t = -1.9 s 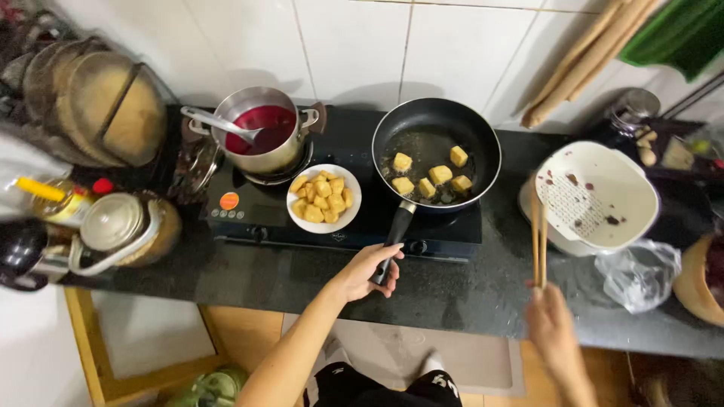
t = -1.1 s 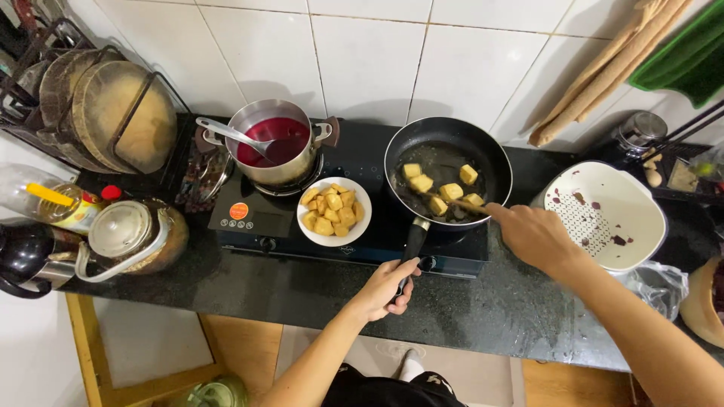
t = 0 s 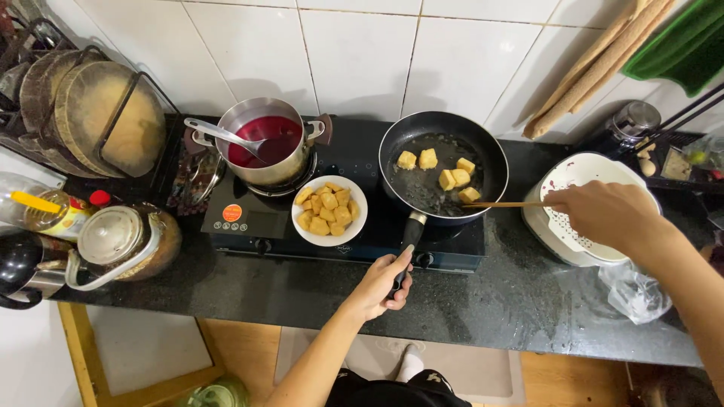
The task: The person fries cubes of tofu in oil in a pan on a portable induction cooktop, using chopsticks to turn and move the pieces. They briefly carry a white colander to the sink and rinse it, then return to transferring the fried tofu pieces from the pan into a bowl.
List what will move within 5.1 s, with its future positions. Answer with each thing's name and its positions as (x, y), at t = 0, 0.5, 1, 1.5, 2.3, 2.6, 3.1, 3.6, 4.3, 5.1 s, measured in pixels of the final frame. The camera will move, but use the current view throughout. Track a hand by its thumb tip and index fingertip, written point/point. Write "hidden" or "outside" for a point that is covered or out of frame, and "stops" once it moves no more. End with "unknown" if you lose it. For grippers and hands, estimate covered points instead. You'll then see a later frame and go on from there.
black frying pan: (442, 166) (443, 169) (446, 171) (446, 171) (443, 166) (434, 167) (428, 170) (427, 165) (442, 166) (431, 183)
pair of wooden chopsticks: (521, 205) (522, 197) (514, 187) (528, 183) (487, 191) (468, 169) (438, 176) (515, 186) (547, 231) outside
golden tofu cube: (428, 158) (428, 158) (428, 158) (428, 158) (428, 158) (418, 142) (428, 140) stops
golden tofu cube: (447, 180) (447, 180) (455, 167) (441, 156) stops
golden tofu cube: (459, 176) (459, 176) (458, 158) (446, 149) stops
golden tofu cube: (469, 196) (473, 168) (473, 168) (474, 172) (461, 155) stops
left hand: (408, 249)/(406, 269) (406, 250)/(404, 269) (410, 254)/(405, 271) (402, 247)/(404, 268) (398, 257)/(411, 259) (397, 259)/(409, 262) (395, 261)/(404, 266) (389, 254)/(393, 265) (392, 257)/(399, 263) (399, 264)/(411, 277)
right hand: (567, 208)/(546, 203) (572, 207)/(535, 192) (545, 194)/(535, 183) (572, 192)/(551, 181) (526, 210)/(516, 196) (493, 189)/(482, 170) (472, 205)/(458, 176) (545, 208)/(552, 206) (593, 281)/(596, 267) outside

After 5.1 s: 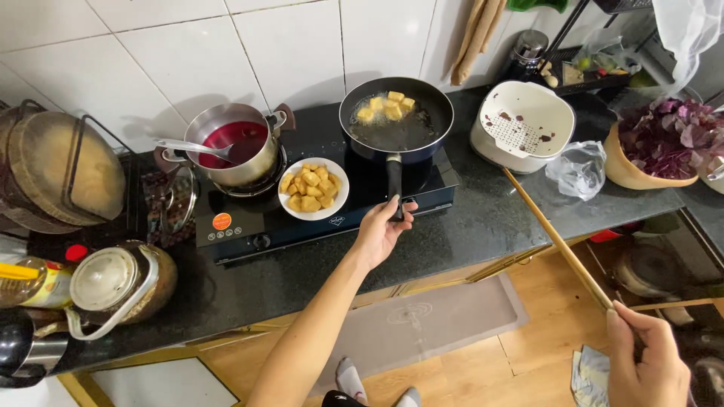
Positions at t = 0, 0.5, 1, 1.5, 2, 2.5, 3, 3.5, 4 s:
pair of wooden chopsticks: (562, 244) (543, 223) (452, 123) (424, 118) (430, 120) (410, 114) (419, 122) (417, 123) (438, 111)
golden tofu cube: (393, 113) (393, 113) (393, 113) (393, 113) (393, 113) (378, 117) (380, 115) stops
right hand: (616, 318)/(621, 313) (594, 288)/(603, 275) (475, 124)/(480, 127) (441, 116)/(446, 115) (442, 119)/(447, 119) (431, 119)/(435, 118) (443, 128)/(444, 124) (441, 131)/(438, 124) (454, 113)/(458, 112)

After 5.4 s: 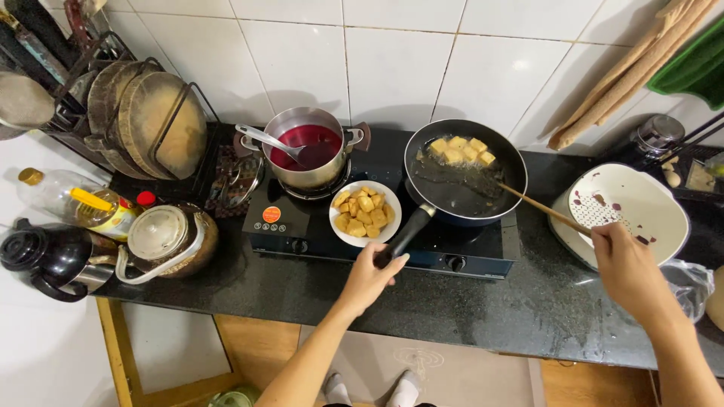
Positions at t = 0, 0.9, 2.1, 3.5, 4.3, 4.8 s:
pair of wooden chopsticks: (550, 211) (544, 218) (516, 197) (517, 175) (521, 157) (513, 184)
left hand: (405, 259)/(392, 254) (367, 196)/(347, 190) (356, 141)/(349, 127) (346, 137)/(344, 123) stops
right hand: (598, 236)/(600, 233) (581, 244)/(585, 242) (533, 219)/(536, 216) (534, 182)/(541, 185) (543, 166)/(550, 166) (529, 185)/(536, 188)

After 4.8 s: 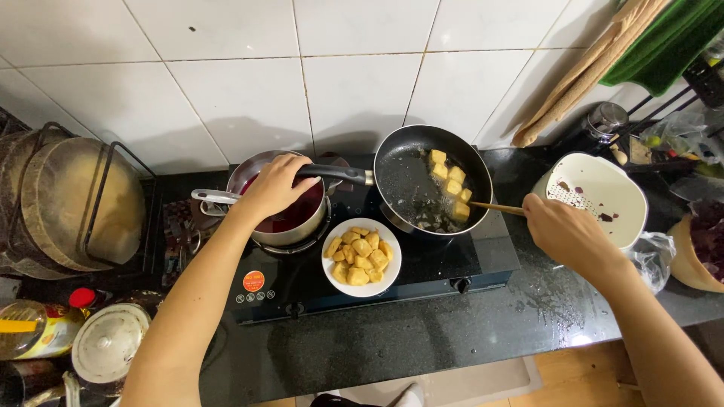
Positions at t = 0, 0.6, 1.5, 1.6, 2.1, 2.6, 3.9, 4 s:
pair of wooden chopsticks: (510, 210) (472, 161) (481, 183) (484, 183) (517, 208) (523, 242) (545, 241) (543, 241)
left hand: (315, 181)/(309, 164) (317, 181)/(306, 155) (306, 264)/(293, 230) (304, 276)/(291, 244) (347, 357)/(345, 341) outside/(440, 406) (526, 259)/(522, 257) (524, 257)/(522, 255)
right hand: (529, 212)/(535, 211) (489, 171)/(492, 165) (508, 190)/(513, 188) (513, 192)/(518, 189) (562, 226)/(563, 221) (575, 278)/(571, 275) (504, 289)/(496, 278) (502, 289)/(494, 280)

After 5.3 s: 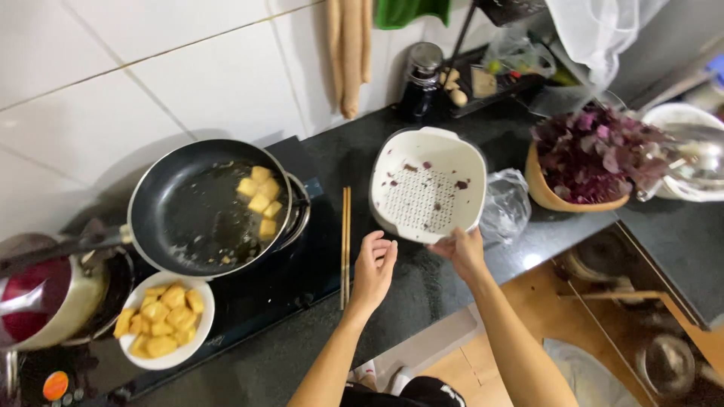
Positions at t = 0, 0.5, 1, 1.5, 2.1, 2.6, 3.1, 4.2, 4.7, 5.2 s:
white plastic colander: (429, 185) (517, 280) outside outside outside outside outside outside stops
left hand: (394, 245)/(384, 233) (461, 264)/(440, 237) outside outside outside outside outside outside outside outside
right hand: (455, 228)/(450, 219) (552, 349)/(549, 326) outside outside outside outside outside outside outside outside

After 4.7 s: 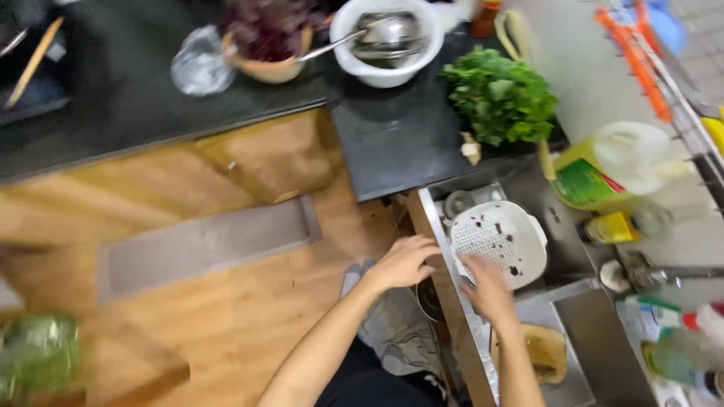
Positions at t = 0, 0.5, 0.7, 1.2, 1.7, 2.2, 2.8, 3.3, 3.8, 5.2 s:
pair of wooden chopsticks: (35, 62) (35, 62) (35, 62) (35, 62) (35, 62) (35, 62) outside outside outside (1, 48)
left hand: (423, 268)/(438, 248) (210, 301)/(210, 290) (108, 345)/(118, 332) outside outside outside outside outside outside outside
right hand: (468, 267)/(482, 254) (288, 300)/(288, 285) (195, 314)/(196, 302) (0, 327)/(3, 325) (9, 140)/(13, 148) (28, 99)/(25, 113) outside outside outside outside

